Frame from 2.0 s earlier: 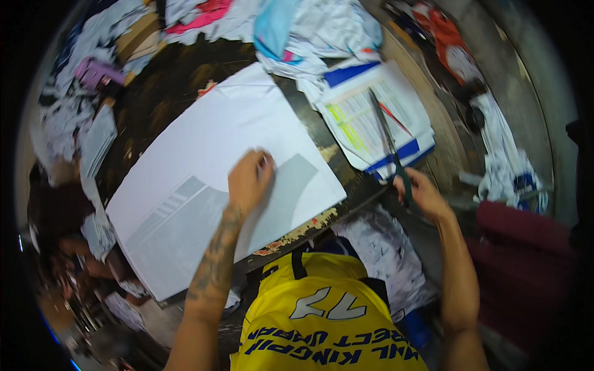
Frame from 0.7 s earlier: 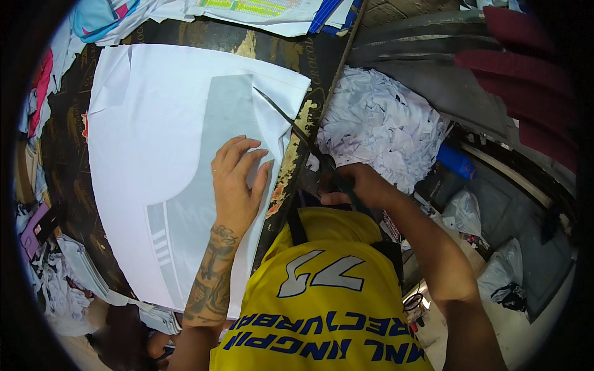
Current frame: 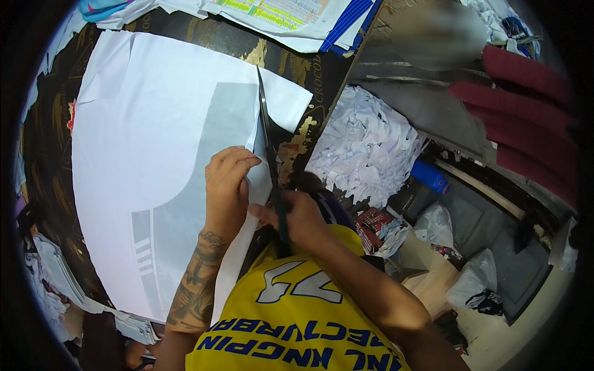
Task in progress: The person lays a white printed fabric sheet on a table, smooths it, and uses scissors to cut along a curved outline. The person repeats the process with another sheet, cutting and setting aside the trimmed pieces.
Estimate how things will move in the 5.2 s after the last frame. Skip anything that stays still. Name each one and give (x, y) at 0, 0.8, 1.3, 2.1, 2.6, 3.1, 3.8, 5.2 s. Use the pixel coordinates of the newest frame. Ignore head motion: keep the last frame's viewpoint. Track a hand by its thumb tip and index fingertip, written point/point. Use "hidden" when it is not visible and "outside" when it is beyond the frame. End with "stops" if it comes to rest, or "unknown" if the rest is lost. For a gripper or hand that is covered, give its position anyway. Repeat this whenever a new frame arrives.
green-handled scissors: (270, 158) (321, 100) (306, 95) (256, 28) (251, 25) (241, 42) (237, 66) (208, 184)
white fabric with gray striped print: (181, 190) (179, 227) (183, 216) (190, 213) (200, 203) (204, 197) (197, 201) (192, 224)
left hand: (239, 178)/(256, 162) (279, 148)/(275, 131) (273, 150)/(266, 130) (299, 104)/(269, 96) (299, 103)/(269, 94) (302, 101)/(268, 92) (299, 103)/(271, 93) (288, 224)/(284, 210)
right hand: (254, 212)/(272, 216) (364, 139)/(371, 126) (345, 136)/(368, 120) (311, 3)/outside (309, 1)/outside (296, 22)/outside (295, 52)/(277, 11) (242, 226)/(266, 190)

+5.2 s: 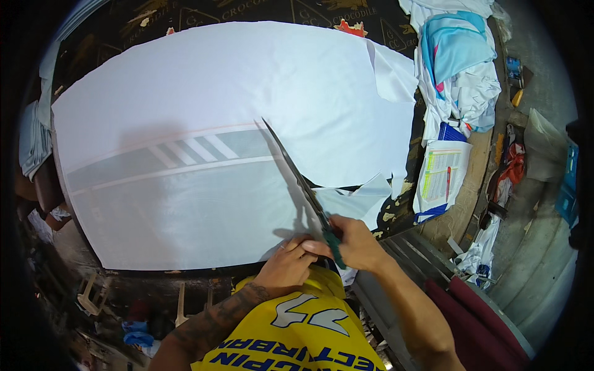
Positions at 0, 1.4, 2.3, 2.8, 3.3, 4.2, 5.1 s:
green-handled scissors: (307, 193) (294, 118) (205, 123) (157, 132) (112, 144) (359, 268) (285, 284)
white fabric with gray striped print: (223, 181) (191, 182) (189, 181) (182, 178) (195, 177) (189, 207) (254, 198)
large white fabric offcut: (316, 97) (316, 97) (316, 97) (316, 97) (316, 97) (437, 166) hidden
left hand: (305, 268)/(313, 258) (288, 187)/(278, 159) (300, 188)/(289, 160) (305, 199)/(295, 165) (309, 190)/(305, 161) (427, 216)/(436, 193) (323, 234)/(323, 229)
right hand: (307, 244)/(335, 240) (334, 158)/(358, 126) (238, 159)/(264, 121) (178, 170)/(200, 123) (125, 176)/(137, 136) (340, 281)/(343, 292) (266, 305)/(270, 302)

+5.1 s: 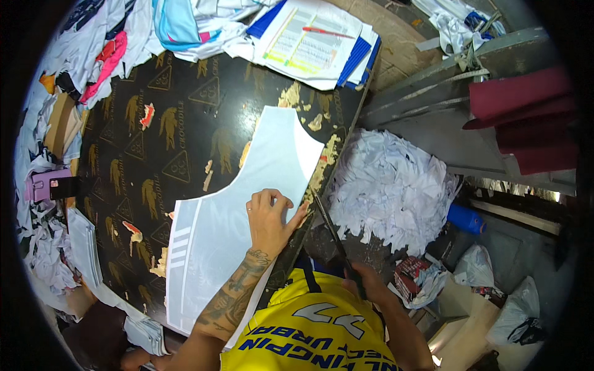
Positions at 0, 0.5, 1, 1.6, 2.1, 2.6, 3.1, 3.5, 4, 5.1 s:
green-handled scissors: (340, 249) (313, 217) (308, 215) (300, 199) (297, 180) (346, 65) (291, 137) (303, 114) (301, 104) (340, 163)
white fabric with gray striped print: (232, 227) (242, 226) (244, 224) (249, 207) (251, 206) (233, 240) (219, 238) (202, 258) (207, 260) (225, 252)
left hand: (291, 195)/(284, 193) (268, 205)/(261, 194) (265, 212)/(253, 193) (265, 217)/(253, 196) (263, 216)/(254, 198) (379, 173)/(376, 154) (185, 287)/(170, 305) (290, 176)/(280, 173) (253, 231)/(249, 234) (314, 200)/(305, 199)
right hand: (339, 278)/(344, 273) (305, 251)/(317, 249) (295, 251)/(305, 254) (279, 234)/(298, 243) (279, 214)/(295, 223) (361, 110)/(382, 112) (321, 162)/(344, 159) (329, 138)/(354, 132) (335, 117)/(351, 108) (379, 178)/(380, 159)

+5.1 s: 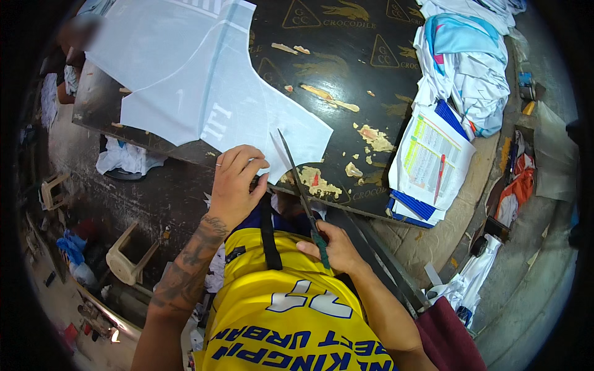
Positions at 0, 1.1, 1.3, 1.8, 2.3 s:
green-handled scissors: (303, 199) (289, 162) (289, 158) (358, 164) (341, 155)
small triangular white fabric piece: hidden (302, 132) (302, 132) (310, 143) (310, 142)
left hand: (262, 176)/(264, 166) (265, 183)/(266, 172) (265, 182)/(266, 170) (296, 169)/(299, 132) (295, 171)/(300, 134)
right hand: (297, 246)/(314, 242) (273, 209)/(302, 222) (275, 201)/(303, 212) (375, 203)/(388, 202) (343, 192)/(358, 188)

